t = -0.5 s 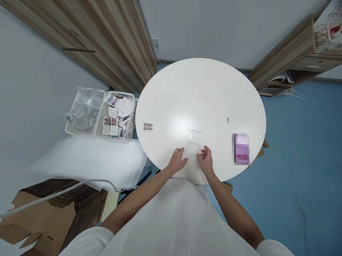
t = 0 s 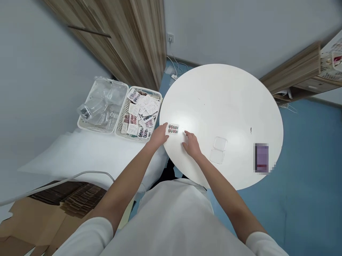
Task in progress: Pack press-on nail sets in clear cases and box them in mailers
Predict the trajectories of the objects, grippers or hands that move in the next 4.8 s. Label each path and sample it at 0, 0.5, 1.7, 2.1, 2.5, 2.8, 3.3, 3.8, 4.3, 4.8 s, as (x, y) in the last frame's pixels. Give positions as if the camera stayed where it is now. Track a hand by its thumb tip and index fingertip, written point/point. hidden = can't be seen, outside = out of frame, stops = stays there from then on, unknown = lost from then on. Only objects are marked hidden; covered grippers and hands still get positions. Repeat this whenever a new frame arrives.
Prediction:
clear hinged plastic case: (218, 150) (218, 150) (218, 150) (218, 150) (218, 150) (218, 150) (218, 150) (219, 150) (225, 159) (239, 168)
press-on nail set card: (173, 129) (174, 131) (202, 147) (217, 158) (217, 157) (216, 157) (216, 156) (216, 157) (223, 164) (235, 176)
left hand: (168, 137)/(168, 125) (167, 136)/(170, 124) (196, 153)/(198, 139) (212, 163)/(215, 150) (212, 163)/(214, 150) (211, 162)/(213, 150) (211, 162)/(214, 149) (211, 162)/(211, 155) (218, 167)/(214, 160) (232, 182)/(226, 172)
right hand: (184, 143)/(185, 132) (177, 136)/(179, 126) (204, 154)/(208, 141) (219, 165)/(223, 153) (219, 164)/(222, 153) (218, 164)/(221, 153) (217, 163)/(221, 152) (220, 165)/(223, 154) (231, 175)/(231, 162) (255, 171)/(244, 164)

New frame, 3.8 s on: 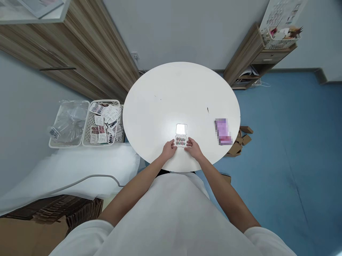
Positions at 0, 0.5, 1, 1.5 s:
clear hinged plastic case: (181, 135) (180, 139) (184, 142) (188, 143)
press-on nail set card: (181, 142) (181, 145) (185, 150) (188, 151)
left hand: (176, 147)/(176, 141) (175, 148)/(175, 144) (178, 154)/(177, 149) (180, 155)/(180, 151)
right hand: (185, 148)/(188, 137) (187, 152)/(188, 140) (196, 140)/(192, 137) (198, 142)/(196, 138)

